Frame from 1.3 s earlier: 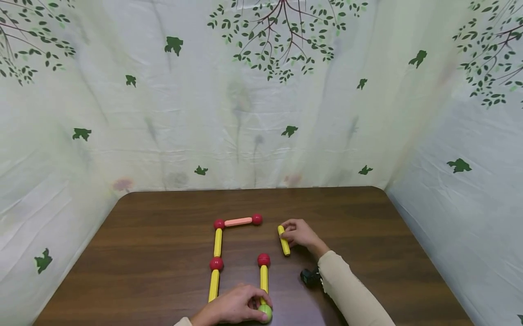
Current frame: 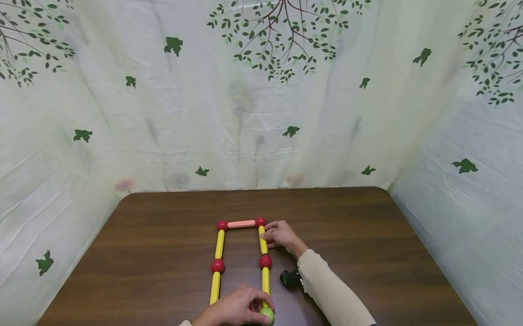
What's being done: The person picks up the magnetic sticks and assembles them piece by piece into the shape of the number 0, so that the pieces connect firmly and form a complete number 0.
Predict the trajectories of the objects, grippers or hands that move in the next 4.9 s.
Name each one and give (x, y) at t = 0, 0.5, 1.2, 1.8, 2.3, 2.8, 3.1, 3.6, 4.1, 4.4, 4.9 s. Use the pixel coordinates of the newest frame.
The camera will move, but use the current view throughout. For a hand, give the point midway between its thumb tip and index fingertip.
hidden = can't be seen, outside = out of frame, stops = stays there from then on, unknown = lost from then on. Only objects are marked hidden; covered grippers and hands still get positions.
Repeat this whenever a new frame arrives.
yellow magnetic stick: (263, 240) (264, 241) (263, 242) (264, 241) (265, 240) (277, 225) (281, 214) (281, 208) stops
magnetic stick and ball assembly: (242, 266) (242, 266) (242, 266) (242, 266) (243, 265) (256, 248) (263, 235) (264, 227) (261, 226) stops
left hand: (263, 315) (263, 315) (262, 314) (219, 269) (218, 265) (231, 245) (238, 232) (239, 223) (237, 223) stops
right hand: (254, 233) (254, 235) (255, 236) (254, 258) (255, 259) (267, 240) (273, 228) (273, 221) (269, 221) stops

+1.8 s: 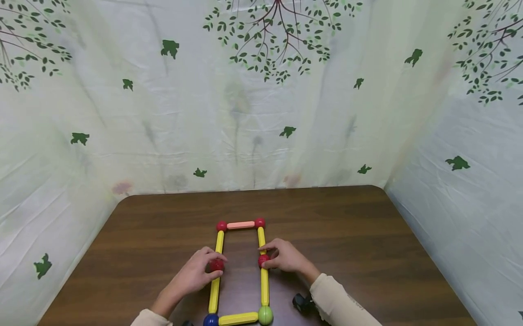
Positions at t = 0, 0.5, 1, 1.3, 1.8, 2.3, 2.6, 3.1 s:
yellow magnetic stick: (261, 240) (263, 239) (275, 224) (279, 213) (279, 208) stops
magnetic stick and ball assembly: (240, 266) (242, 265) (255, 247) (261, 234) (262, 227) (259, 226) stops
left hand: (217, 269) (216, 265) (230, 245) (236, 232) (237, 224) (235, 223) stops
right hand: (253, 258) (253, 258) (265, 240) (271, 227) (270, 221) (267, 220) stops

